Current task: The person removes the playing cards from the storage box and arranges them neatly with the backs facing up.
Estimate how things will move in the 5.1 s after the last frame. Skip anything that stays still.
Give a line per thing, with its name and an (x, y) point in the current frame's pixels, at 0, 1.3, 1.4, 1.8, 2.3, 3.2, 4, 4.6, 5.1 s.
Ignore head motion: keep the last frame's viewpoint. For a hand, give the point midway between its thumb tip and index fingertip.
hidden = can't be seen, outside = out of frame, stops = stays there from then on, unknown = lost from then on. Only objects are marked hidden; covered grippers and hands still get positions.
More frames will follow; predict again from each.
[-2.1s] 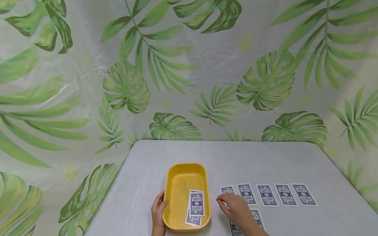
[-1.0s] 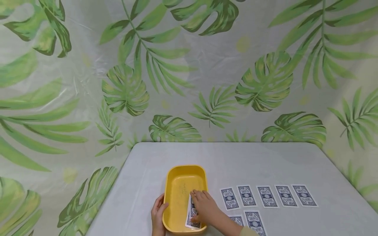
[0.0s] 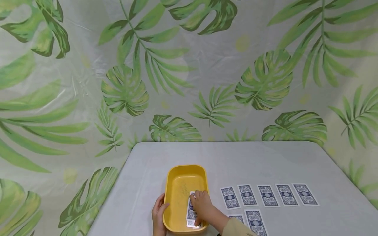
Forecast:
blue-backed playing card: (194, 208) (193, 210) (193, 211) (190, 213) (198, 204) (251, 207) (275, 223) stops
right hand: (197, 209) (194, 213) (193, 213) (190, 213) (198, 205) (251, 208) (269, 225) (269, 225) unknown

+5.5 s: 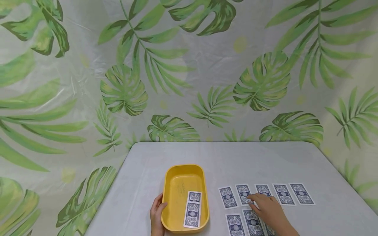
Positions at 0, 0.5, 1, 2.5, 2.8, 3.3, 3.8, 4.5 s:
right hand: (249, 201) (223, 199) (203, 205) (196, 207) (196, 207) (196, 207) (196, 208) (193, 210)

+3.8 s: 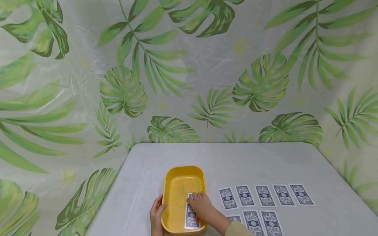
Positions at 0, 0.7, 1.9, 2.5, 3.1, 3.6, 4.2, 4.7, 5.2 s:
blue-backed playing card: (192, 216) (192, 216) (191, 217) (190, 217) (190, 216) (193, 205) (218, 209) (242, 209) (269, 210)
right hand: (195, 210) (193, 211) (190, 217) (190, 217) (186, 215) (189, 204) (212, 207) (235, 208) (263, 210)

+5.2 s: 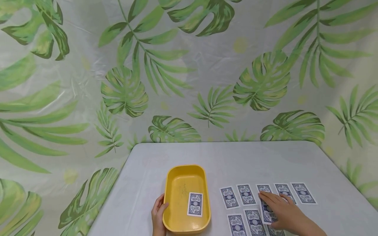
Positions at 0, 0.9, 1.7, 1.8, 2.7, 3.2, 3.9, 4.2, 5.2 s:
blue-backed playing card: (270, 209) (296, 222) stops
blue-backed playing card: (196, 205) (196, 205) (196, 205) (196, 205) (196, 205) (196, 205) (195, 205) (196, 208) (196, 216)
right hand: (265, 209) (285, 225) (282, 218) (277, 213) (205, 190) (194, 196) (198, 205) (197, 206) (195, 215)

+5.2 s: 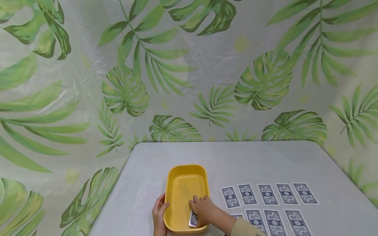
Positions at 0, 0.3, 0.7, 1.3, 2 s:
blue-backed playing card: (197, 216) (196, 211) (202, 192) (265, 188) (324, 216)
right hand: (196, 215) (193, 210) (201, 191) (260, 188) (320, 211)

